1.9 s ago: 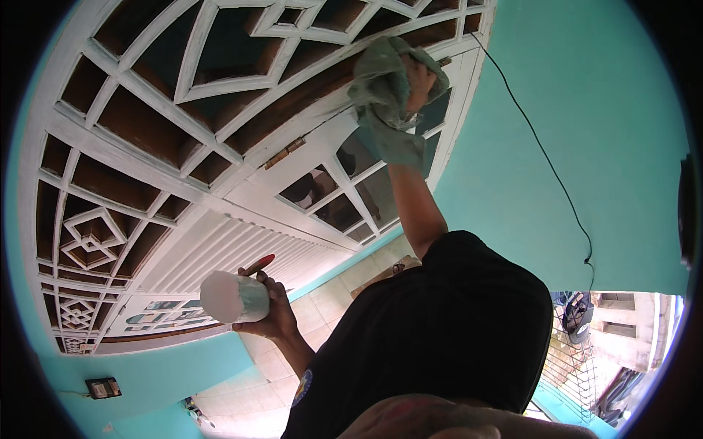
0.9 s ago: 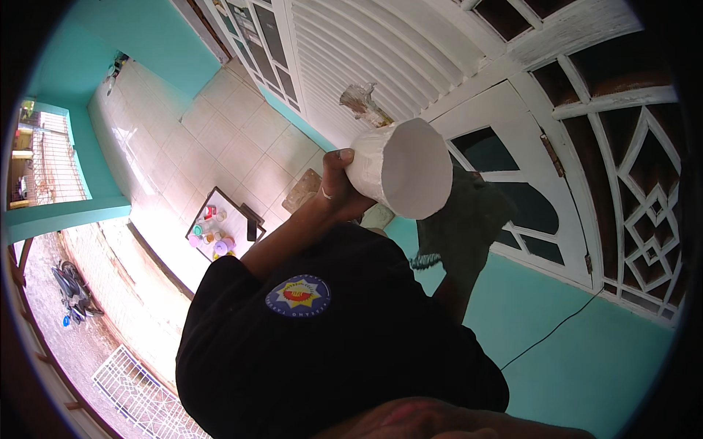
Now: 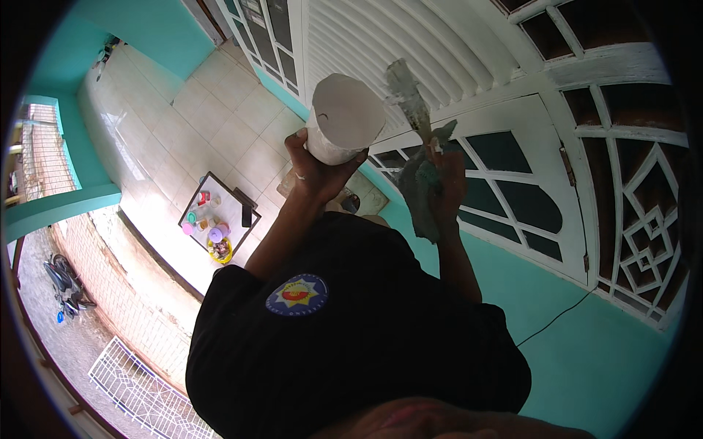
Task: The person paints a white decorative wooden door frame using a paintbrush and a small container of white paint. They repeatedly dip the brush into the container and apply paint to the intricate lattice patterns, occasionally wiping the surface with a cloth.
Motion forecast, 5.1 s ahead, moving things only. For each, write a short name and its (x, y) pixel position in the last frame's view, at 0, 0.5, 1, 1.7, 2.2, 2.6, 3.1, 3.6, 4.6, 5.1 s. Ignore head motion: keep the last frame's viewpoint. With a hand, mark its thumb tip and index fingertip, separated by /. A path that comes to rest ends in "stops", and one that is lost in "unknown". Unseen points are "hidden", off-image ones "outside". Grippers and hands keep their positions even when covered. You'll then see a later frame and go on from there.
white plastic paint cup: (343, 119) (322, 110) (271, 104) (221, 190) (289, 160) (343, 159) (357, 203) (355, 193) (421, 186) (426, 186)
green cloth rag: (423, 187) (380, 178) (402, 187) (345, 150) (397, 174) (437, 201) (417, 207) (417, 207) (460, 164) (462, 175)
red-tipped paintbrush: (417, 114) (388, 138) (427, 118) (321, 105) (394, 124) (473, 143) (468, 179) (488, 201) (482, 210) (491, 204)
left hand: (307, 127)/(346, 113) (294, 123)/(323, 111) (234, 129)/(268, 100) (207, 221)/(219, 183) (246, 177)/(281, 144) (319, 142)/(358, 134) (380, 218)/(395, 181) (371, 221)/(385, 186) (406, 158)/(435, 166) (413, 157)/(438, 168)
right hand: (418, 173)/(426, 146) (398, 181)/(397, 159) (434, 166)/(427, 143) (365, 119)/(346, 112) (430, 155)/(412, 137) (463, 201)/(470, 169) (444, 202)/(446, 183) (466, 202)/(455, 192) (476, 215)/(490, 203) (487, 202)/(499, 203)

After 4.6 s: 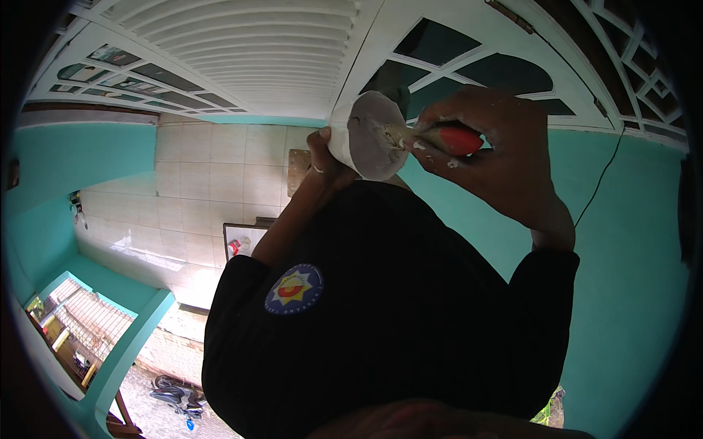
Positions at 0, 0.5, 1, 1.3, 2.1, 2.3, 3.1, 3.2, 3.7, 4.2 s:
white plastic paint cup: (369, 136) (375, 132) (374, 133) (381, 129) (363, 116) (375, 108) (409, 115) (404, 114) (381, 114) (367, 112)
green cloth rag: (393, 88) (405, 96) (413, 99) (412, 97) (406, 104) (424, 113) (454, 132) (452, 131) (437, 133) (430, 123)
red-tipped paintbrush: (423, 137) (428, 126) (402, 135) (446, 128) (460, 136) (479, 162) (490, 179) (496, 175) (624, 141) (622, 124)
left hand: (328, 126)/(374, 104) (336, 119)/(381, 103) (341, 121)/(382, 110) (337, 114)/(385, 109) (391, 124)/(377, 100) (399, 129)/(378, 96) (421, 143)/(418, 105) (399, 117)/(421, 106) (367, 101)/(410, 114) (357, 107)/(396, 111)
right hand: (420, 148)/(427, 124) (422, 127)/(436, 119) (390, 141)/(400, 126) (452, 123)/(460, 113) (455, 154)/(477, 138) (477, 197)/(484, 172) (486, 202)/(497, 188) (497, 194)/(504, 179) (621, 149)/(621, 145) (620, 131)/(619, 126)

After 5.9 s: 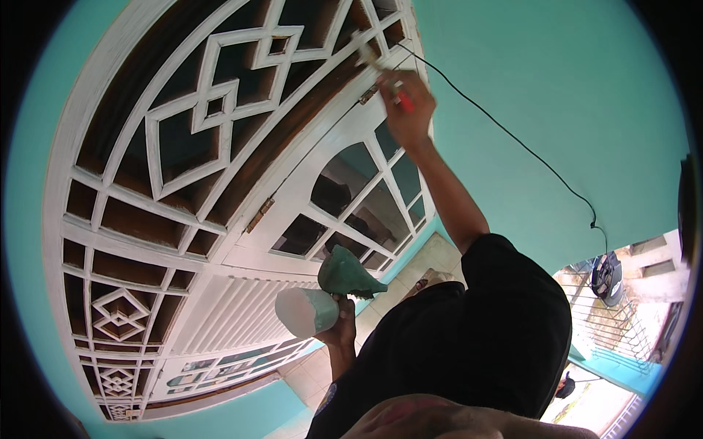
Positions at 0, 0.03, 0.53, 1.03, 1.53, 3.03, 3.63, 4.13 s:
white plastic paint cup: (306, 312) (307, 312) (302, 326) (304, 326) (302, 326) (301, 328) (305, 332) (299, 339)
green cloth rag: (347, 274) (347, 274) (335, 290) (336, 291) (332, 294) (325, 297) (325, 300) (319, 308)
red-tipped paintbrush: (380, 71) (363, 85) (298, 164) (312, 88) (299, 132) (229, 162) (251, 141) (261, 155)
left hand: (300, 313)/(318, 295) (301, 313)/(319, 296) (296, 329)/(312, 311) (298, 330)/(316, 313) (295, 332)/(311, 313) (290, 336)/(305, 315) (289, 345)/(304, 317) (288, 344)/(300, 328)
right hand: (375, 93)/(377, 87) (364, 103)/(365, 97) (311, 182)/(309, 174) (318, 112)/(313, 100) (309, 145)/(309, 135) (252, 163)/(240, 161) (262, 153)/(259, 146) (275, 166)/(272, 160)

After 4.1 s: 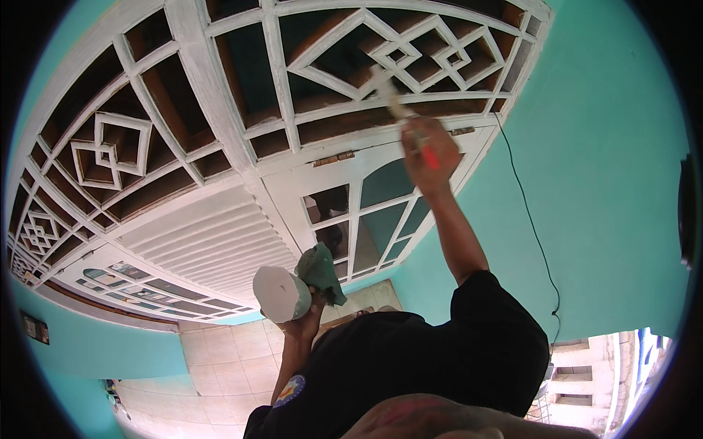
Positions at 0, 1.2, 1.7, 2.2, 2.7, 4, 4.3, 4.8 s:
white plastic paint cup: (282, 294) (279, 296) (278, 299) (280, 292) (312, 282) (330, 277) (333, 271) (330, 266)
green cloth rag: (320, 273) (321, 273) (318, 275) (320, 271) (342, 282) (361, 290) (368, 282) (368, 277)
red-tipped paintbrush: (401, 113) (374, 83) (345, 101) (399, 50) (360, 239) (349, 260) (374, 247) (389, 242)
left hand: (266, 295)/(291, 284) (267, 297)/(293, 284) (264, 302)/(288, 286) (264, 293)/(293, 282) (322, 288)/(319, 271) (345, 283)/(337, 268) (351, 285)/(344, 262) (328, 275)/(343, 256)
right hand: (402, 128)/(408, 122) (384, 87)/(382, 81) (356, 108)/(361, 97) (399, 61)/(400, 53) (372, 241)/(368, 228) (341, 271)/(343, 258) (370, 255)/(368, 252) (386, 247)/(388, 233)

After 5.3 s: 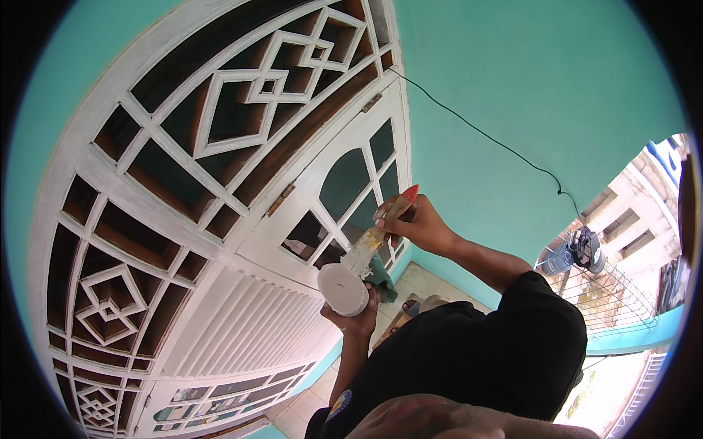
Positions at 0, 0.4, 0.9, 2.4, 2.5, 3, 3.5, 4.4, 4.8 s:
white plastic paint cup: (343, 290) (340, 282) (349, 272) (329, 305) (328, 297) (329, 293) (334, 284) stops
green cloth rag: (379, 277) (382, 274) (391, 261) (364, 267) (363, 263) (364, 260) (368, 251) stops
red-tipped paintbrush: (379, 230) (390, 227) (398, 220) hidden hidden outside outside outside outside
left hand: (323, 298)/(350, 278) (316, 296)/(350, 272) (325, 285)/(362, 260) (323, 308)/(339, 289) (318, 301)/(336, 282) (312, 297)/(333, 278) (314, 293)/(337, 271) (316, 286)/(337, 265) (314, 293)/(337, 263)
right hand: (380, 224)/(380, 219) (395, 218)/(394, 215) (408, 206)/(402, 206) outside outside outside outside outside outside

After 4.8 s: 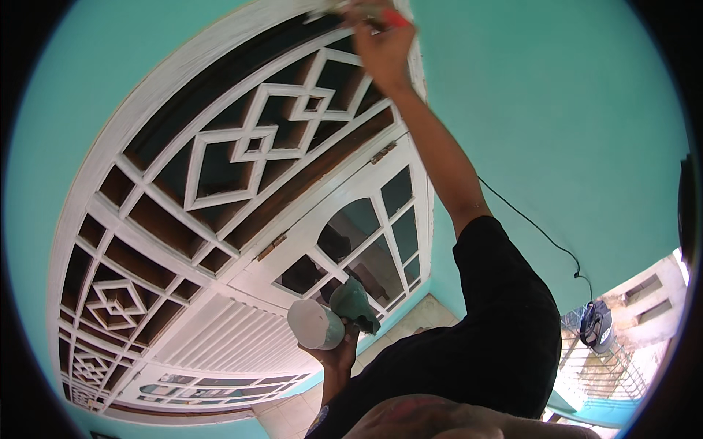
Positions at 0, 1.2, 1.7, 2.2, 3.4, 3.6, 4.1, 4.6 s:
white plastic paint cup: (315, 325) (302, 354) (297, 358) (296, 362) (308, 360) (309, 364) (319, 358) (325, 350)
green cloth rag: (354, 305) (331, 337) (323, 341) (322, 346) (323, 343) (334, 356) (342, 347) (349, 338)
red-tipped paintbrush: (357, 13) (186, 112) (276, 30) (294, 25) (272, 332) (272, 362) (294, 364) (296, 346)
left hand: (293, 332)/(320, 310) (296, 355)/(309, 342) (293, 363)/(304, 350) (323, 359)/(312, 354) (295, 366)/(311, 351) (293, 375)/(306, 353) (297, 368)/(313, 345) (301, 363)/(318, 338)
right hand: (354, 16)/(350, 14) (203, 103)/(187, 101) (288, 24)/(292, 16) (273, 39)/(271, 29) (274, 331)/(265, 308) (278, 372)/(268, 359) (301, 377)/(293, 365) (302, 356)/(294, 346)

